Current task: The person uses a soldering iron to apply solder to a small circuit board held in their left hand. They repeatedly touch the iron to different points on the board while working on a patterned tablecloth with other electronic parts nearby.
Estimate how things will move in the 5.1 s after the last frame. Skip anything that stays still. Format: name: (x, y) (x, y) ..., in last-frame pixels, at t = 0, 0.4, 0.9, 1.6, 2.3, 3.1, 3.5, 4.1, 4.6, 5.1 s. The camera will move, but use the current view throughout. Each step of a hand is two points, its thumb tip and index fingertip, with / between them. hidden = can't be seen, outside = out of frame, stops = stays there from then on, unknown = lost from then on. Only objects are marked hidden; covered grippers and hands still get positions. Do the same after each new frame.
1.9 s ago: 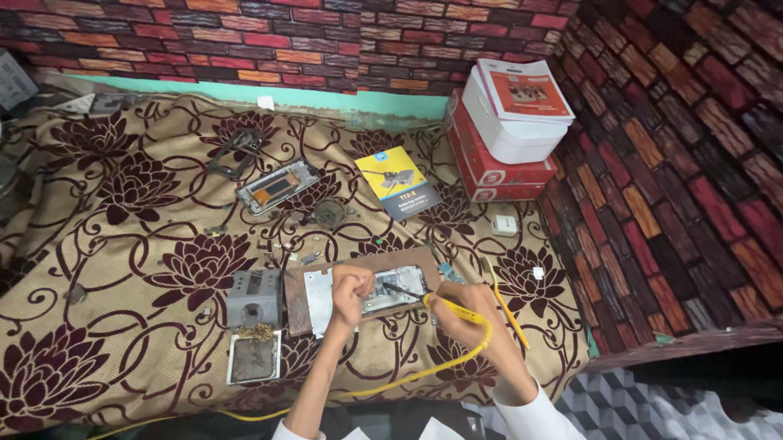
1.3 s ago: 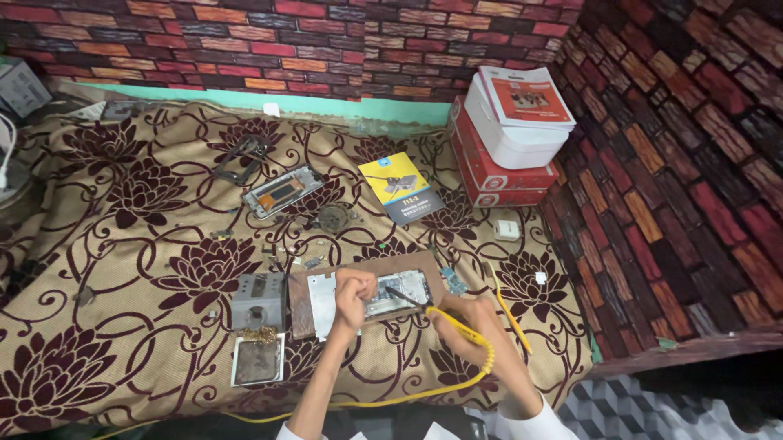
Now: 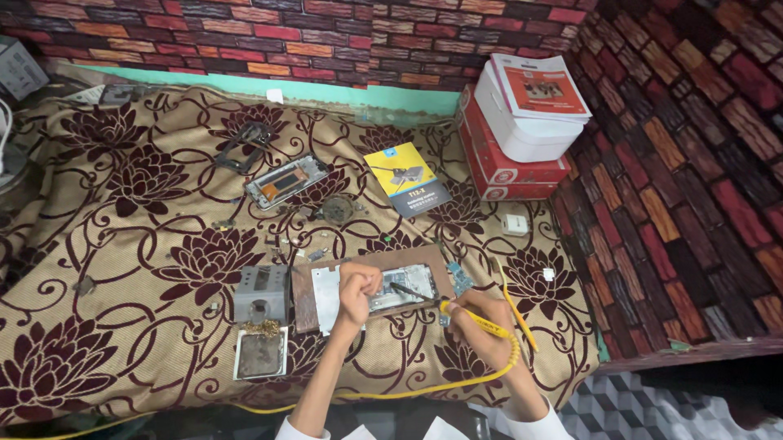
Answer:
yellow soldering iron: (448, 307) (443, 301) (433, 298) (429, 303) (431, 295) (430, 302) (427, 310) (430, 315) (417, 313) (420, 304)
right hand: (453, 308)/(452, 317) (446, 299)/(452, 316) (429, 301)/(437, 307) (426, 307)/(433, 311) (429, 290)/(438, 303) (431, 305)/(434, 307) (426, 317)/(432, 317) (429, 321)/(434, 320) (415, 321)/(421, 324) (417, 304)/(427, 305)

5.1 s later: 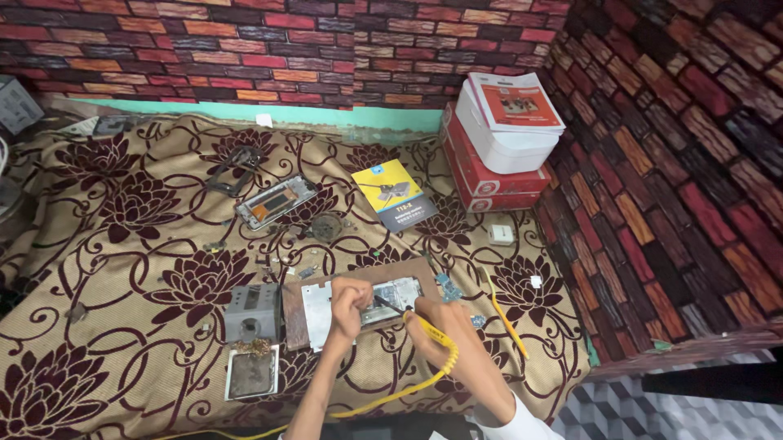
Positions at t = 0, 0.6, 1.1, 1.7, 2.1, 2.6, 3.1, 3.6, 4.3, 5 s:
yellow soldering iron: (411, 317) (404, 324) (398, 320) (403, 317) (428, 316) (425, 331) (426, 336) (419, 339) (422, 324) (421, 332)
right hand: (407, 317)/(418, 317) (400, 333)/(408, 335) (392, 327)/(404, 330) (401, 323)/(410, 330) (430, 318)/(431, 326) (423, 346)/(428, 330) (426, 351)/(426, 330) (425, 354)/(421, 343) (425, 333)/(429, 335) (424, 341)/(428, 344)

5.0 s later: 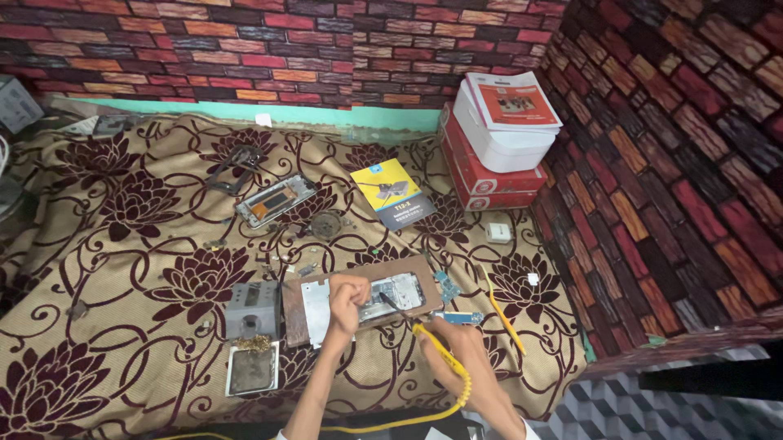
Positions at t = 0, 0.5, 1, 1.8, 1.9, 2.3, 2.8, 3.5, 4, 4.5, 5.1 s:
yellow soldering iron: (420, 329) (420, 306) (424, 303) (424, 303) (423, 303) (421, 309) (422, 304) (423, 296) (420, 304) (425, 292) (425, 287)
right hand: (422, 338)/(426, 341) (427, 308)/(426, 313) (428, 304)/(432, 314) (426, 305)/(433, 314) (425, 305)/(431, 310) (421, 313)/(426, 314) (423, 306)/(431, 309) (425, 293)/(434, 297) (421, 315)/(418, 304) (423, 289)/(428, 286) (431, 282)/(435, 287)

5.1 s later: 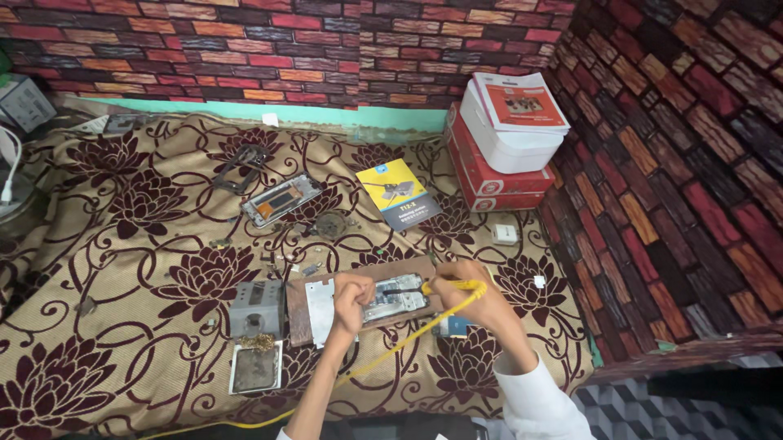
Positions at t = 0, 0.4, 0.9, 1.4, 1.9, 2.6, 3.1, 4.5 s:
yellow soldering iron: (429, 288) (431, 289) (427, 289) (429, 288) (426, 292) (426, 297) (443, 297) (440, 311)
right hand: (435, 283)/(440, 288) (431, 288)/(442, 296) (428, 298)/(431, 293) (428, 286)/(441, 296) (426, 300)/(430, 296) (423, 304)/(431, 301) (446, 307)/(444, 295) (443, 316)/(443, 320)

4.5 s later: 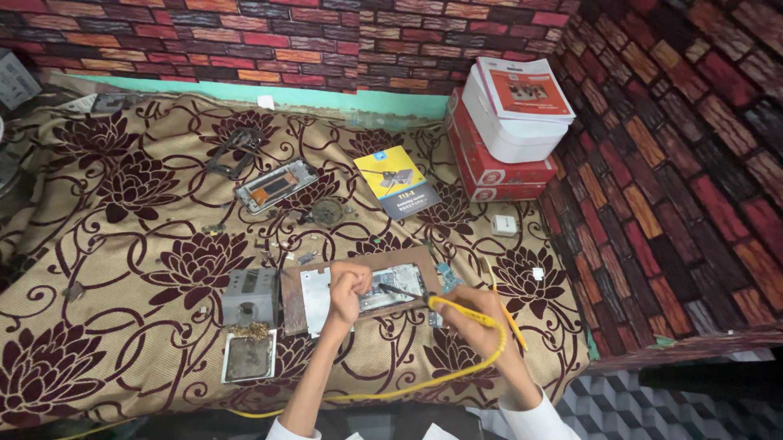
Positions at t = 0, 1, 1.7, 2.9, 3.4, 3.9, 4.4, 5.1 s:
yellow soldering iron: (437, 302) (422, 290) (422, 287) (427, 292) (434, 319) (427, 317) (416, 307) (413, 307)
left hand: (355, 277)/(350, 293) (356, 276)/(348, 290) (354, 277)/(350, 292) (353, 274)/(349, 291) (351, 277)/(346, 291) (347, 286)/(342, 298) (345, 293)/(341, 305) (356, 295)/(353, 306)
right hand: (440, 307)/(439, 310) (420, 295)/(427, 294) (421, 294)/(428, 293) (428, 296)/(433, 300) (435, 323)/(437, 326) (429, 326)/(431, 322) (419, 314)/(420, 313) (416, 314)/(418, 316)

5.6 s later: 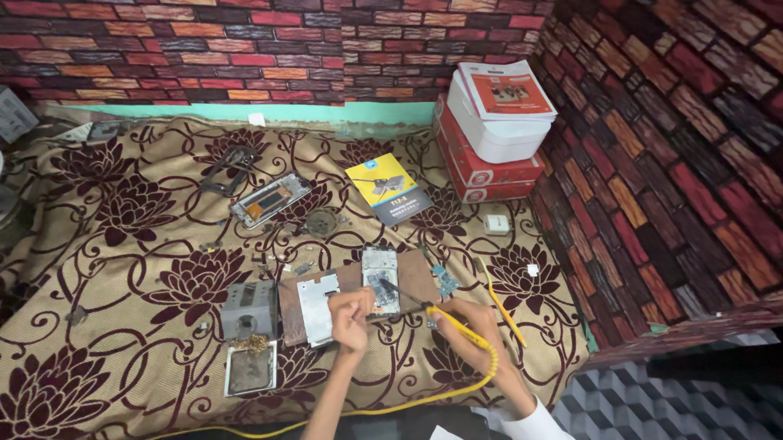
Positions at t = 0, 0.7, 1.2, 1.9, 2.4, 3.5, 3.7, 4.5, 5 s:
yellow soldering iron: (434, 310) (437, 320) (436, 327) (426, 315) (430, 310) (432, 309) stops
left hand: (351, 307)/(352, 317) (350, 293)/(347, 305) (361, 270)/(358, 287) (364, 267)/(361, 286) stops
right hand: (437, 317)/(436, 313) (439, 329)/(441, 325) (438, 332)/(439, 334) (425, 317)/(438, 327) (433, 308)/(447, 324) (429, 311)/(438, 312) stops

